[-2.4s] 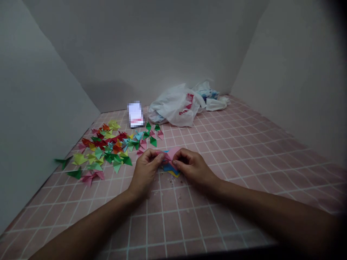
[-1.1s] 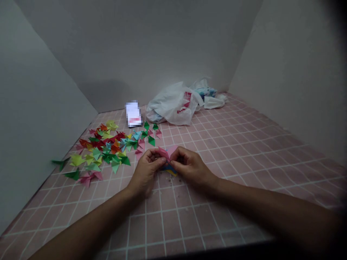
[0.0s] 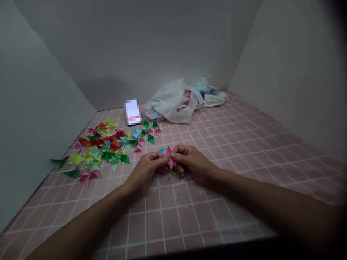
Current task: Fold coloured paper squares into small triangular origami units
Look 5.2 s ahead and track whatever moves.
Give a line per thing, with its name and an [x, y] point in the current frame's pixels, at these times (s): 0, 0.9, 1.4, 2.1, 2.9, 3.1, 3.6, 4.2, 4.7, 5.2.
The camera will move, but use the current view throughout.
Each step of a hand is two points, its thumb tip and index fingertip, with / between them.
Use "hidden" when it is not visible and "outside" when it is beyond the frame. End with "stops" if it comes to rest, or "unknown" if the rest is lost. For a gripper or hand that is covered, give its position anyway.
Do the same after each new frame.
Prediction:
left hand: [172, 158]/[168, 163] [175, 159]/[173, 168] [174, 161]/[173, 171] [167, 157]/[166, 155] [165, 157]/[163, 159] [167, 160]/[165, 162] [169, 160]/[164, 156] [172, 159]/[168, 163] [170, 156]/[165, 163] [172, 156]/[168, 165]
right hand: [169, 154]/[174, 161] [170, 153]/[178, 161] [171, 151]/[178, 160] [174, 148]/[172, 153] [173, 150]/[172, 156] [171, 154]/[173, 156] [168, 158]/[171, 162] [170, 153]/[175, 162] [170, 152]/[173, 158] [169, 154]/[175, 167]

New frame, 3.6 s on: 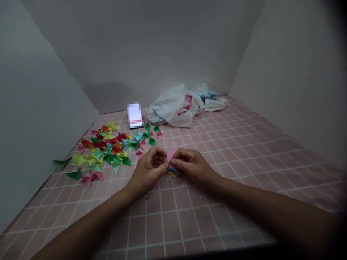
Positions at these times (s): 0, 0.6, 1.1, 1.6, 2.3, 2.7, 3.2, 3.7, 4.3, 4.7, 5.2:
left hand: [171, 164]/[165, 159] [173, 162]/[169, 166] [172, 159]/[166, 166] [173, 160]/[169, 168] [171, 157]/[168, 163] [173, 160]/[169, 168] [171, 161]/[169, 171] [170, 158]/[163, 167] [170, 157]/[165, 162] stops
right hand: [169, 161]/[172, 165] [171, 156]/[176, 165] [172, 155]/[175, 161] [170, 157]/[176, 171] [173, 158]/[174, 161] [176, 153]/[179, 167] [171, 158]/[178, 172] [168, 160]/[176, 168] [170, 158]/[176, 167] [171, 157]/[175, 164] [171, 157]/[174, 164]

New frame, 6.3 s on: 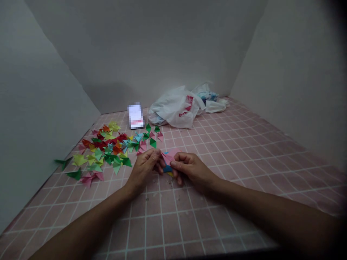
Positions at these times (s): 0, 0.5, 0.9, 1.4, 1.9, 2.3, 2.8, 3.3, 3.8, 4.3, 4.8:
pink origami paper: [168, 160] [167, 161] [170, 163] [174, 165] [174, 165] [174, 165] [174, 166] [174, 167] [174, 167] [169, 165] [169, 165]
left hand: [162, 151]/[163, 160] [166, 153]/[162, 163] [169, 157]/[166, 163] [171, 159]/[170, 164] [172, 158]/[171, 164] [172, 159]/[171, 164] [173, 159]/[171, 165] [172, 160]/[170, 165] [171, 160]/[169, 166] [167, 157]/[163, 163] [170, 156]/[165, 164]

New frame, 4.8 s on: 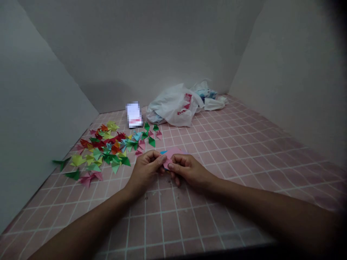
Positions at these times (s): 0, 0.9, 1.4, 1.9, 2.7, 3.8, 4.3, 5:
pink origami paper: [168, 163] [167, 156] [168, 158] [167, 162] [167, 162] [169, 159] [169, 159] [171, 162]
left hand: [168, 155]/[164, 162] [163, 151]/[158, 158] [168, 154]/[161, 162] [167, 153]/[163, 163] [167, 153]/[165, 163] [170, 163]/[167, 167] [171, 163]/[168, 161] [168, 163]/[170, 165]
right hand: [166, 164]/[172, 171] [171, 152]/[175, 162] [169, 158]/[175, 166] [167, 159]/[174, 167] [168, 161]/[170, 165] [170, 163]/[173, 163] [169, 164]/[171, 163] [173, 163]/[174, 162]

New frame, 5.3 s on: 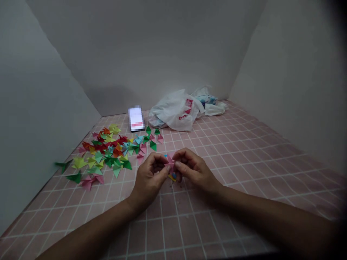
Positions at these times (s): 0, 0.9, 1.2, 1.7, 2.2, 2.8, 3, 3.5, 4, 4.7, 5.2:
left hand: [172, 166]/[167, 164] [175, 165]/[169, 167] [172, 162]/[170, 168] [172, 165]/[170, 164] [172, 164]/[170, 168] [170, 164]/[167, 166] [170, 166]/[169, 168] [173, 168]/[170, 167] [175, 169]/[174, 170] [172, 167]/[171, 169] [175, 167]/[173, 175]
right hand: [174, 164]/[174, 162] [171, 164]/[175, 167] [170, 165]/[175, 167] [171, 168]/[175, 168] [172, 169]/[175, 171] [172, 165]/[173, 167] [171, 166]/[173, 168] [172, 164]/[177, 169] [174, 162]/[180, 169] stops

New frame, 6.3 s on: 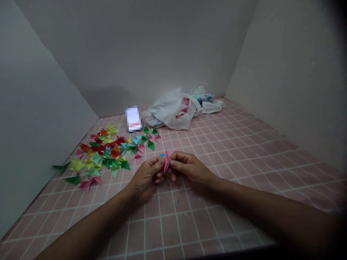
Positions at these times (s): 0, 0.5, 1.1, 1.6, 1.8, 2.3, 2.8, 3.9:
left hand: [168, 161]/[166, 169] [170, 165]/[168, 165] [169, 166]/[167, 165] [166, 162]/[161, 162] [165, 165]/[164, 164] [167, 164]/[166, 166] stops

